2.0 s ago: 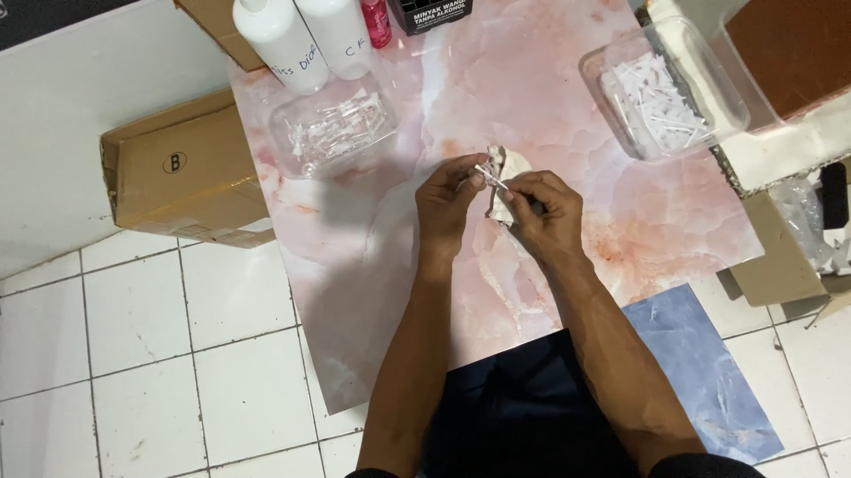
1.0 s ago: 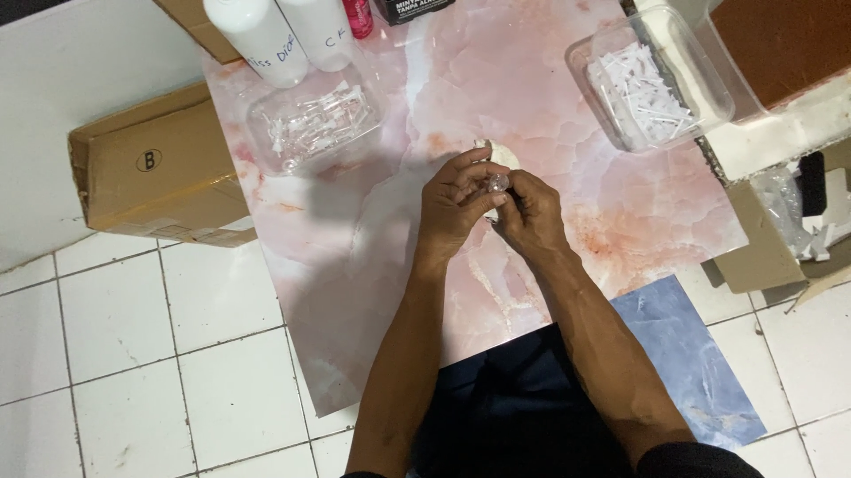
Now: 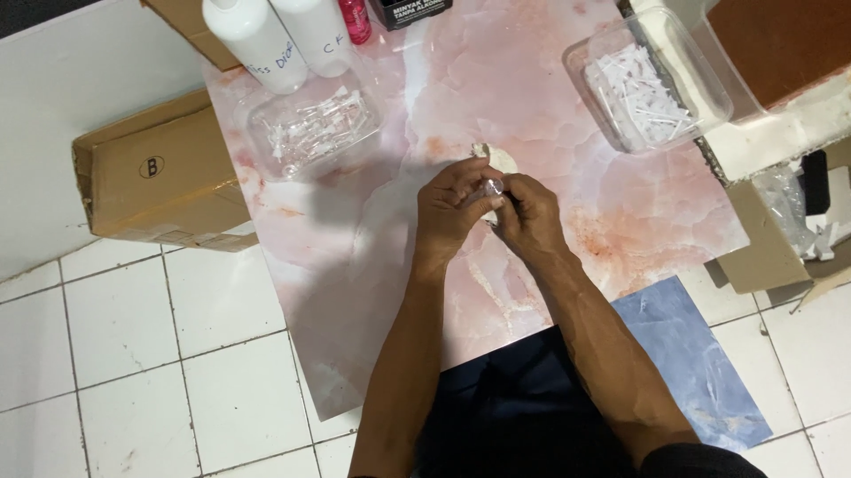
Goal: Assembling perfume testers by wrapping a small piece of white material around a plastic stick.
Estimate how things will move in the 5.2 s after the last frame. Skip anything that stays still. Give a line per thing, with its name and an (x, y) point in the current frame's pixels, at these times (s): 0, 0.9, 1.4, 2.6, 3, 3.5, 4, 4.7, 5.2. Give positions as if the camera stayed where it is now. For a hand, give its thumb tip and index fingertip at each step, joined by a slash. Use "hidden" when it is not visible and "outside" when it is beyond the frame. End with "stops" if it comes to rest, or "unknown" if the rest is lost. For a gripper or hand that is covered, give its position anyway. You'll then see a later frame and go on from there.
small clear tester vial: (489, 187) (487, 186) (484, 186) (488, 190) (485, 185) (475, 175) (478, 172) (462, 174) (477, 179)
left hand: (503, 199)/(485, 159) (502, 200)/(485, 167) (501, 201)/(483, 166) (506, 205)/(489, 169) (502, 199)/(483, 165) (485, 180)/(473, 160) (485, 181)/(473, 158) (460, 168)/(456, 161) (478, 174)/(476, 163)
right hand: (489, 192)/(490, 197) (487, 191)/(489, 197) (485, 190)/(488, 199) (491, 194)/(495, 194) (491, 190)/(495, 189) (501, 181)/(502, 177) (501, 182)/(500, 171) (491, 186)/(489, 186) (494, 187)/(490, 184)

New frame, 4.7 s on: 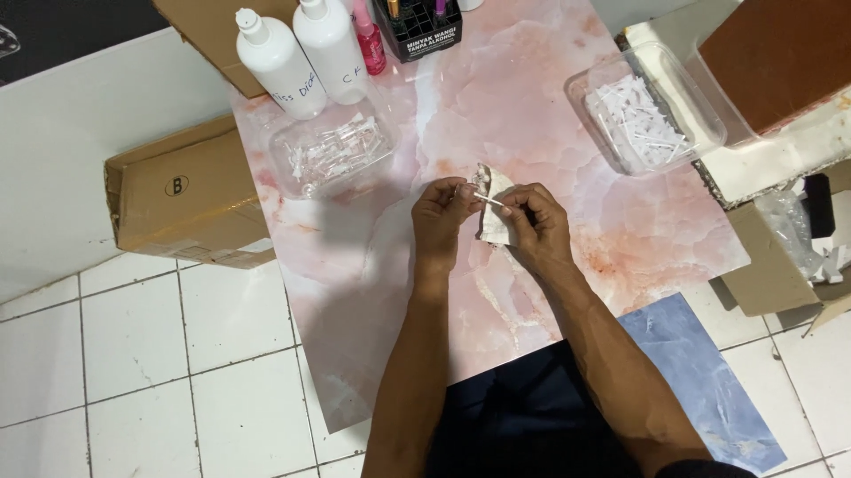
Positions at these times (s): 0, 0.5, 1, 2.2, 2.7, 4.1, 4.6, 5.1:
small clear tester vial: (469, 193) (483, 197) (485, 198) (470, 194) (487, 201) (488, 202) (486, 203) (470, 196)
thin white plastic stick: (491, 200) (496, 200) (497, 203) (503, 199) (500, 204) (515, 198) (530, 193) (511, 198)
left hand: (468, 187)/(463, 180) (485, 193)/(482, 182) (478, 192)/(472, 176) (481, 196)/(476, 176) (484, 194)/(488, 189) (493, 208)/(493, 186) (496, 209)/(498, 187) (479, 200)/(479, 179)
right hand: (497, 204)/(495, 203) (500, 205)/(496, 202) (500, 205)/(496, 202) (508, 200)/(504, 199) (507, 203)/(502, 202) (507, 200)/(510, 191) (539, 187)/(539, 184) (506, 201)/(510, 195)

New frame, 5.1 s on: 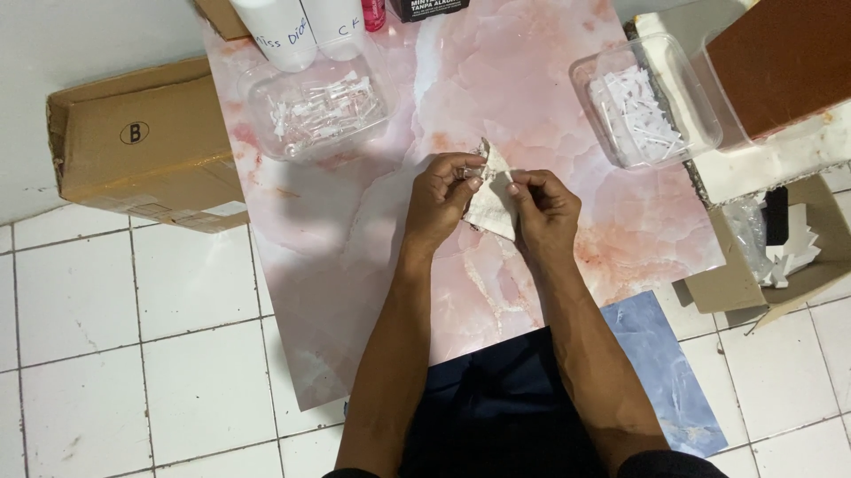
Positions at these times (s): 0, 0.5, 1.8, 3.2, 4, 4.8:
small clear tester vial: (469, 173) (483, 181) (455, 159) (482, 172) (476, 189) (455, 185)
thin white plastic stick: (511, 179) (498, 188) (512, 179) (496, 179) (491, 189) (477, 180)
left hand: (478, 177)/(481, 156) (485, 183)/(493, 159) (456, 166)/(450, 143) (483, 174)/(478, 154) (473, 196)/(476, 179) (460, 188)/(462, 170)
right hand: (505, 181)/(510, 176) (495, 186)/(498, 186) (510, 182)/(510, 178) (501, 182)/(499, 179) (495, 188)/(492, 185) (495, 178)/(488, 176)

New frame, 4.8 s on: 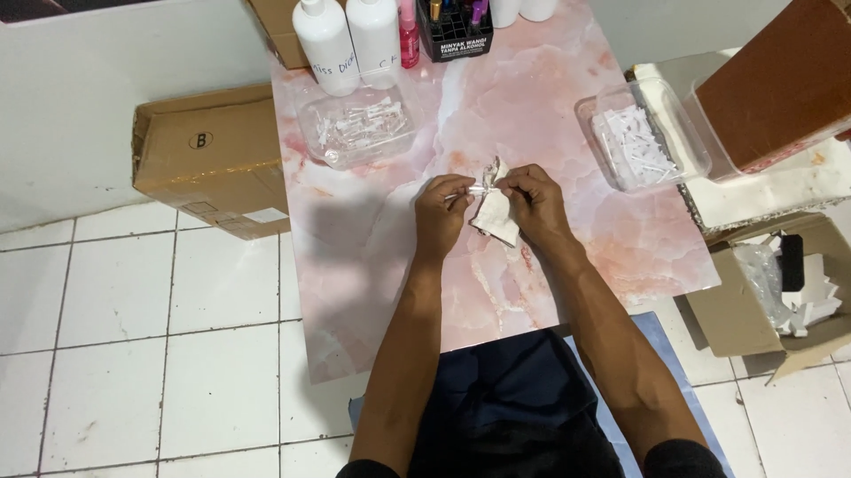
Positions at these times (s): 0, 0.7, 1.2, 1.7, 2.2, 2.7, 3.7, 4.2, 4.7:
small clear tester vial: (465, 193) (464, 184) (467, 146) (469, 142) (468, 148) (468, 151) (471, 146) (469, 161) (471, 163)
thin white plastic stick: (485, 190) (487, 179) (493, 143) (490, 139) (487, 147) (486, 151) (489, 145) (486, 163) (491, 163)
left hand: (470, 196)/(472, 179) (470, 191)/(466, 174) (469, 153)/(467, 136) (467, 148)/(465, 133) (464, 153)/(462, 139) (466, 158)/(466, 142) (463, 146)/(462, 143) (469, 170)/(463, 153) (469, 170)/(464, 152)
right hand: (502, 189)/(496, 187) (503, 183)/(498, 183) (502, 144)/(499, 141) (502, 134)/(495, 142) (492, 143)/(491, 148) (489, 155)/(489, 150) (497, 145)/(491, 149) (491, 169)/(489, 161) (497, 166)/(492, 163)

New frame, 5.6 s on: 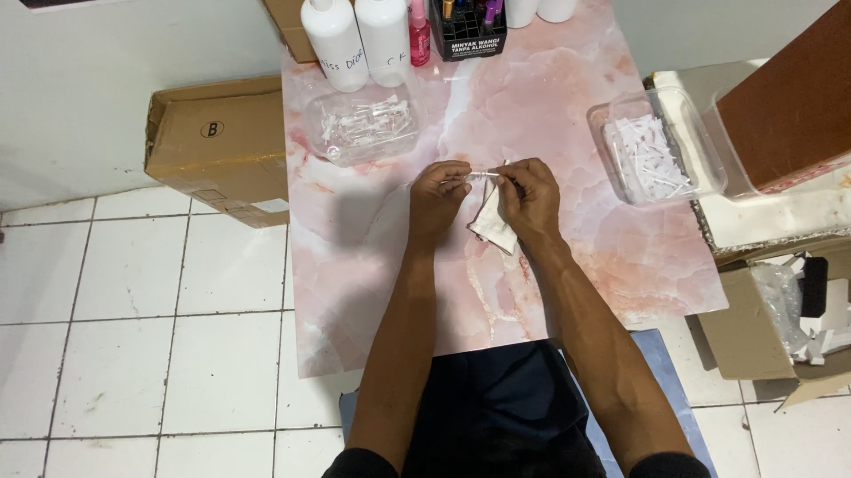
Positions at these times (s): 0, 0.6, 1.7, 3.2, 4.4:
thin white plastic stick: (489, 174) (487, 180) (487, 172) (532, 146) (532, 146)
small off-white cloth: (492, 219) (492, 219) (492, 219) (463, 174) (509, 188)
left hand: (470, 186)/(469, 168) (462, 174)/(462, 159) (452, 169)/(455, 161) (464, 205)/(468, 167) (475, 185)/(469, 166)
right hand: (499, 176)/(493, 172) (491, 184)/(493, 182) (505, 176)/(495, 174) (465, 177)/(466, 155) (528, 181)/(520, 173)

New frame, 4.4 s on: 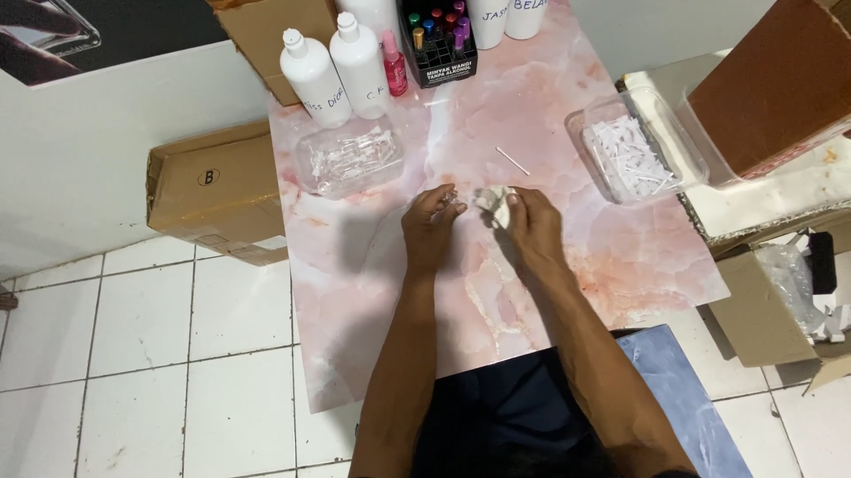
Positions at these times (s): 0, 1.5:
small off-white cloth: (495, 204) (549, 227)
left hand: (462, 205)/(453, 187) (543, 181)/(543, 179)
right hand: (512, 195)/(503, 189) (584, 206)/(581, 203)

